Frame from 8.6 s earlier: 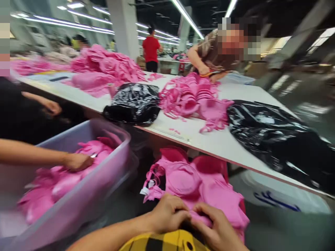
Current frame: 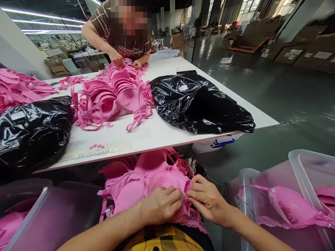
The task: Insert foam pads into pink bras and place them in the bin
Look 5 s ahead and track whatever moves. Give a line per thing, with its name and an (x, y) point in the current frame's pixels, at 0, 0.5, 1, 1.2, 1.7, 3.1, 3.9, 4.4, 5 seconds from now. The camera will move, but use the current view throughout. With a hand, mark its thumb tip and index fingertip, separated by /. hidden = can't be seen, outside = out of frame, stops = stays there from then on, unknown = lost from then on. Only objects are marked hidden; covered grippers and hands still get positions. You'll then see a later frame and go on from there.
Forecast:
pink padded bra: (149, 190) (148, 195) (148, 202) (146, 200) (144, 196) (142, 195) (140, 201) (135, 206) (135, 208)
left hand: (179, 202)/(182, 198) (175, 189)/(175, 192) (177, 177)/(175, 180) (175, 174)/(175, 176) (172, 197)/(170, 199) (165, 202)/(165, 200) (145, 228)/(146, 227) (153, 225)/(157, 196) (150, 224)/(159, 206)
right hand: (189, 194)/(186, 203) (178, 192)/(175, 194) (176, 191)/(170, 191) (174, 190)/(169, 189) (174, 195)/(169, 194) (170, 197)/(161, 196) (166, 195)/(163, 198) (158, 206)/(156, 208) (155, 201)/(154, 204)

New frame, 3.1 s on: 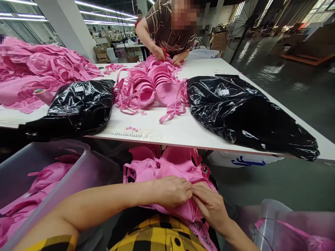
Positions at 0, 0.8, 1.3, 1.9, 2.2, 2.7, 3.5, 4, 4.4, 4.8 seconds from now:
pink padded bra: (165, 181) (163, 186) (160, 188) (159, 190) (157, 195) (166, 194) (164, 195) (162, 196) (164, 200) (166, 201)
left hand: (186, 196)/(186, 194) (166, 210)/(165, 210) (178, 212)/(181, 188) (175, 209)/(181, 197) (164, 181)/(159, 187) (188, 181)/(177, 184) unknown
right hand: (194, 194)/(186, 190) (190, 190)/(186, 192) (183, 197)/(180, 198) (179, 191)/(178, 194) (181, 199)/(176, 201) (190, 197)/(185, 190) unknown

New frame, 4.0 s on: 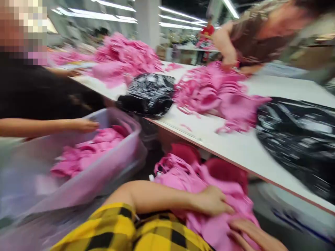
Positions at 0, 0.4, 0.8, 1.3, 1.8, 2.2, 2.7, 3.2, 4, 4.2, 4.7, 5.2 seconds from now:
pink padded bra: (204, 199) (207, 204) (208, 206) (206, 204) (207, 190) (210, 201) (210, 201) (209, 199) (202, 202) (202, 203) (217, 217) (229, 217)
left hand: (232, 201)/(222, 210) (240, 214)/(228, 211) (247, 219)/(232, 214) (251, 226)/(245, 232) (264, 236)/(260, 233) (235, 248)/(232, 244) outside (243, 250)/(238, 250) outside outside (221, 212)/(223, 208) (234, 224)/(240, 206)

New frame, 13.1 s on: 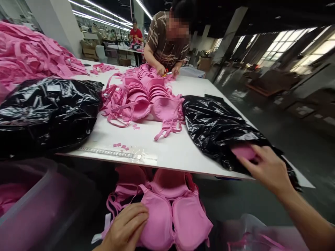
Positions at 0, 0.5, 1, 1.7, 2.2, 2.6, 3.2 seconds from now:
pink foam pad: (244, 152) (173, 250) (154, 233) (149, 234) outside (148, 236) hidden
left hand: (140, 222)/(150, 218) outside/(170, 227) (151, 225)/(155, 219) (146, 239)/(150, 225) outside/(152, 237) outside/(148, 218) unknown
right hand: (240, 162)/(245, 150) outside/(176, 227) (166, 245)/(163, 209) outside/(155, 227) outside (149, 249)/(153, 243) unknown

